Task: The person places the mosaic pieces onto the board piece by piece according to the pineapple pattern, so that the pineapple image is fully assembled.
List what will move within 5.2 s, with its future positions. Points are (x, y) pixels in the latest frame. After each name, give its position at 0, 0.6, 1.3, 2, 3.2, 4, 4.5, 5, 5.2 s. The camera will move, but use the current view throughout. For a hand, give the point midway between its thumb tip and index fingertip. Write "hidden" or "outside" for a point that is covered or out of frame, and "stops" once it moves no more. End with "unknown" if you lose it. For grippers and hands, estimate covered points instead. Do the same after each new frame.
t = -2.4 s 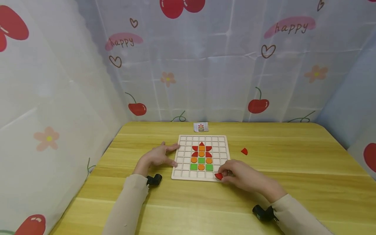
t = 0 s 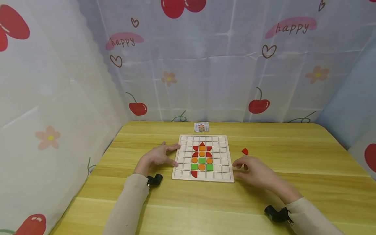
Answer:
green square mosaic piece: hidden (248, 177) (235, 170) (210, 169) (202, 174) stops
right hand: (236, 172) (248, 179) (237, 171) (212, 171) (218, 165) (245, 149) (246, 153) (244, 155) (243, 156)

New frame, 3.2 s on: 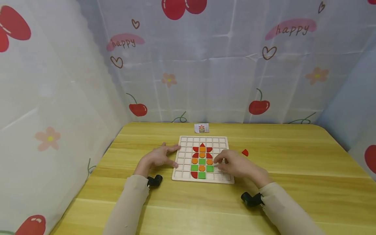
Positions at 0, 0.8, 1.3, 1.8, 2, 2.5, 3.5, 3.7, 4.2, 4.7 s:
red quarter-circle mosaic piece: (246, 153) (245, 152) (247, 154) (244, 157) (243, 157) (244, 158) (226, 163) (220, 167) (212, 175) (209, 176)
right hand: (218, 166) (245, 150) (247, 154) (244, 156) (243, 157) (245, 158) (227, 165) (221, 168) (213, 176) (212, 175)

